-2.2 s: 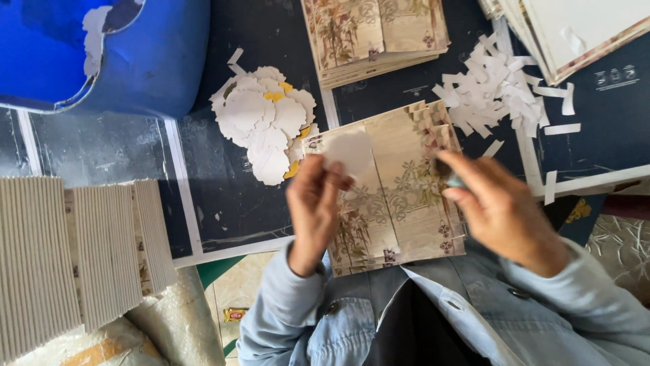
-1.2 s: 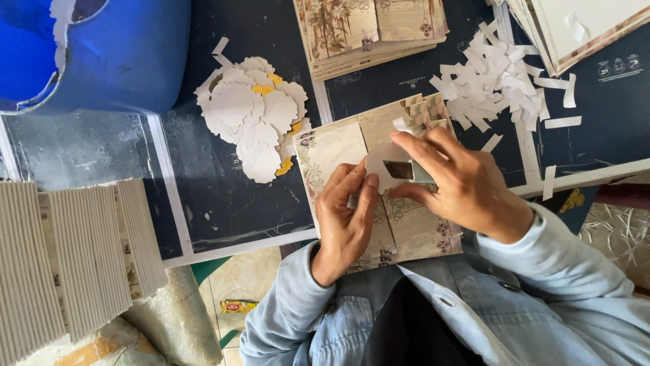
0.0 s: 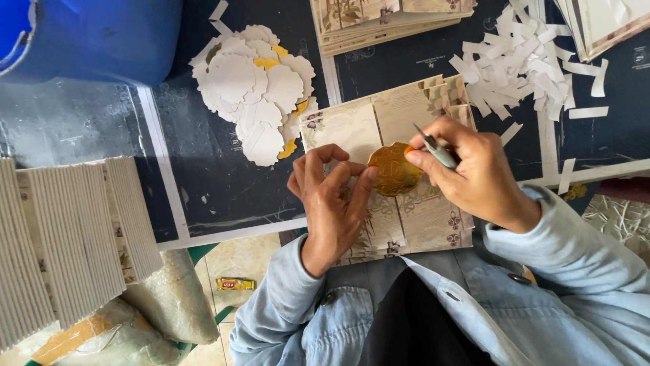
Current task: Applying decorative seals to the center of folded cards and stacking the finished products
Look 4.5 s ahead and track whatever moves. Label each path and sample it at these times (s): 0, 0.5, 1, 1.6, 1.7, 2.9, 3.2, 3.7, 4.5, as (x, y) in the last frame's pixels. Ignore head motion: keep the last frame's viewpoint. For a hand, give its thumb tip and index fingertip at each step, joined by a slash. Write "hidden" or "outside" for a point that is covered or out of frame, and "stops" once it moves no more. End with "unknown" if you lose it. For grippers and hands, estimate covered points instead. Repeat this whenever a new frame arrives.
mint green utility knife: (439, 151) (414, 155) outside (559, 42) (559, 102) (529, 101) (522, 100) (464, 175) (423, 166)
gold seal: hidden hidden (258, 142) (239, 154) (235, 153) (409, 162) (411, 164) (409, 173) (394, 180)
folded floral card: (392, 10) (392, 10) outside (428, 1) (417, 43) (389, 177) stops
left hand: (374, 170)/(366, 173) (372, 172)/(356, 189) (274, 149)/(236, 143) (247, 155)/(232, 155) (245, 158)/(231, 150) (416, 183)/(409, 190) (409, 180)/(396, 137) (386, 183)/(378, 172) (379, 182)/(360, 200)
right hand: (408, 158)/(418, 152) (403, 158)/(405, 154) outside (536, 30)/(541, 47) (535, 128)/(540, 132) (428, 179)/(426, 143) (512, 115)/(521, 85) (424, 178)/(435, 157) (407, 170)/(411, 156)

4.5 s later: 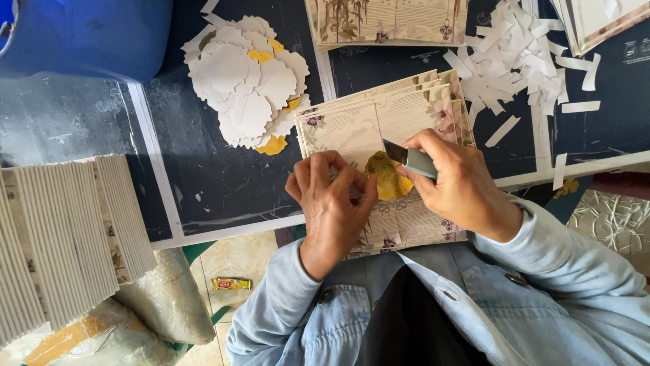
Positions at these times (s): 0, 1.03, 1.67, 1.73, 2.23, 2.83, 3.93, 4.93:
mint green utility knife: (416, 162) (529, 156) (440, 191) (409, 199) (430, 172) (453, 142) (467, 140) (421, 149)
gold seal: hidden (248, 129) (315, 148) (351, 157) (386, 168) (390, 128) (419, 156) (390, 182)
gold seal: hidden (204, 77) (194, 120) stops
folded floral card: (391, 15) (401, 99) (390, 176) stops
left hand: (373, 178)/(355, 196) (246, 137)/(229, 103) (319, 169)/(310, 156) (343, 177)/(338, 173) (380, 184)/(376, 174) (372, 165)/(356, 132) (359, 149)/(343, 106) (376, 182)/(360, 196)
right hand: (401, 165)/(405, 152) (498, 169)/(493, 171) (442, 204)/(437, 169) (417, 206)/(407, 171) (482, 124)/(495, 78) (421, 154)/(423, 142) (433, 157)/(430, 137) (395, 172)/(417, 145)

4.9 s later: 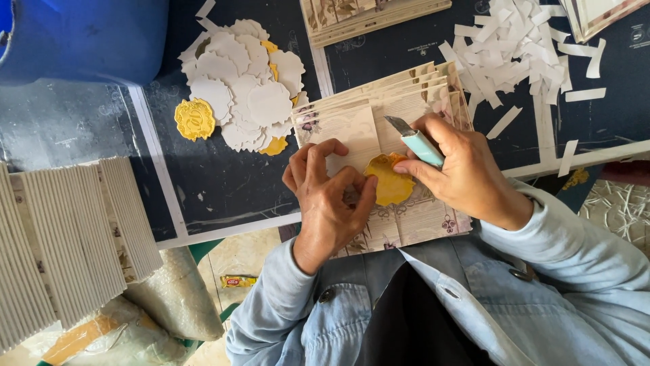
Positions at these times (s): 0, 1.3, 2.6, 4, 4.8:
mint green utility knife: (419, 145) (542, 163) (429, 153) (426, 153) (521, 34)
gold seal: (194, 119) (154, 122) (386, 156) (408, 178) (400, 174)
folded floral card: (371, 8) (418, 105) (392, 172) stops
left hand: (374, 179)/(359, 194) (161, 133)/(177, 151) (354, 171)/(338, 158) (391, 175)/(369, 194) (325, 201)/(298, 160)
right hand: (394, 169)/(416, 142) (504, 177)/(505, 180) (433, 173)/(521, 116) (420, 159)/(427, 164) (451, 173)/(466, 165)

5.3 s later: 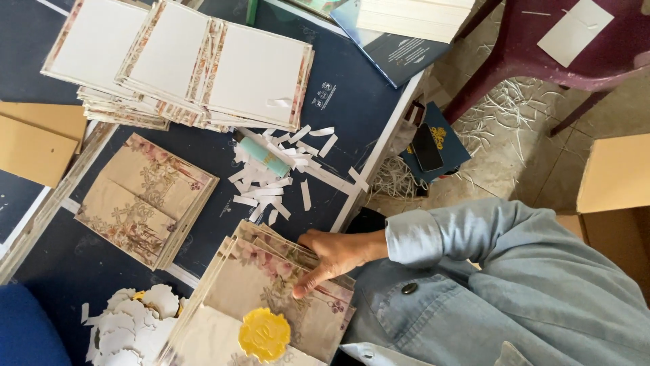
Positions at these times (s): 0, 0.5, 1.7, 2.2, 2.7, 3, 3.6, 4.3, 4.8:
mint green utility knife: (263, 154) (263, 154) (263, 154) (263, 154) (263, 154) (263, 154) (263, 154) (254, 142) (248, 292)
stack of sealed floral cards: (264, 315) (214, 320) outside outside outside outside hidden hidden hidden
gold seal: hidden hidden hidden hidden hidden hidden (167, 345) (254, 308) (229, 304)
folded floral card: (145, 199) (145, 199) (145, 199) (145, 199) (145, 199) (145, 199) (214, 305) (241, 312) (241, 312)
right hand: (299, 294)/(301, 266) (288, 309)/(239, 235) (240, 363)/(209, 330) (251, 297)/(230, 281) (283, 216)/(275, 204) (206, 224)/(170, 188) (271, 303)/(239, 279) (260, 155)/(266, 138) (261, 287)/(222, 288)

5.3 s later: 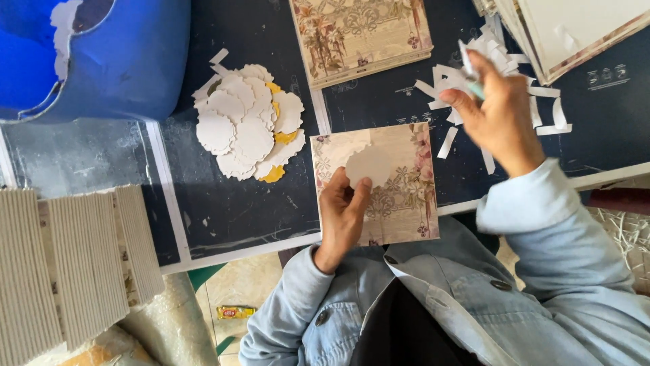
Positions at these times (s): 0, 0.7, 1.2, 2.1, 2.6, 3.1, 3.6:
mint green utility knife: (474, 87) (437, 168) (412, 187) (438, 27) (485, 144) (400, 199) (468, 121)
gold seal: (368, 168) (396, 160) (382, 192) (380, 197) (380, 197) hidden hidden
gold seal: (215, 133) (215, 133) (215, 133) (215, 133) (193, 140) (369, 182) (374, 183)
folded floral card: (361, 30) (361, 30) (361, 30) (364, 37) (378, 98) (375, 183) (375, 183)
left hand: (366, 182)/(368, 184) (361, 181)/(355, 154) (368, 198)/(361, 211) (235, 136)/(204, 136) (188, 145)/(181, 150) (366, 199)/(360, 201) (378, 196)/(366, 172)
right hand: (444, 98)/(454, 65) (405, 166)/(403, 152) (397, 187)/(395, 168) (401, 42)/outside (458, 145)/(457, 159) (405, 213)/(389, 183) (468, 128)/(477, 115)

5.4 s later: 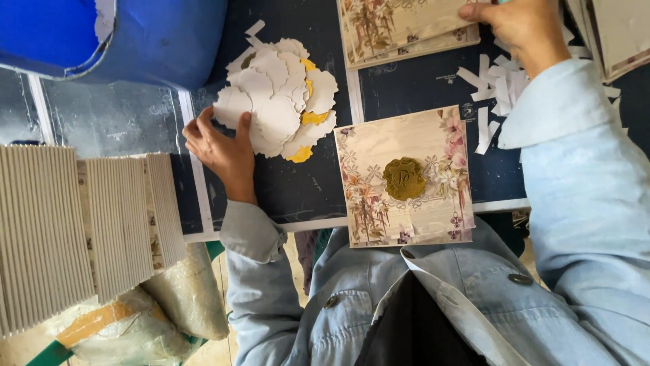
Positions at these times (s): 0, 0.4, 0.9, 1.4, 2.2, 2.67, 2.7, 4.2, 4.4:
mint green utility knife: (502, 2) (510, 186) (426, 192) (515, 116) (461, 182) (463, 169) (460, 168) (495, 6) (512, 35)
gold seal: (233, 107) (257, 133) (420, 182) (409, 175) (427, 177) (419, 174) (420, 175) (409, 184) (409, 184)
folded floral card: (408, 20) (411, 135) (407, 175) stops
left hand: (247, 113)/(211, 111) (262, 142)/(250, 143) (413, 195)/(405, 177) (408, 188)/(399, 163) (409, 180)/(398, 178) (398, 177)/(392, 183) (398, 176)/(391, 184) (290, 125)/(254, 120) (275, 121)/(254, 127)
right hand: (468, 7)/(481, 0) (486, 185)/(485, 192) (433, 207)/(423, 173) (510, 134)/(515, 107) (451, 178)/(444, 167) (435, 173)/(436, 157) (434, 173)/(435, 154) (454, 31)/(489, 1) (472, 13)/(483, 7)

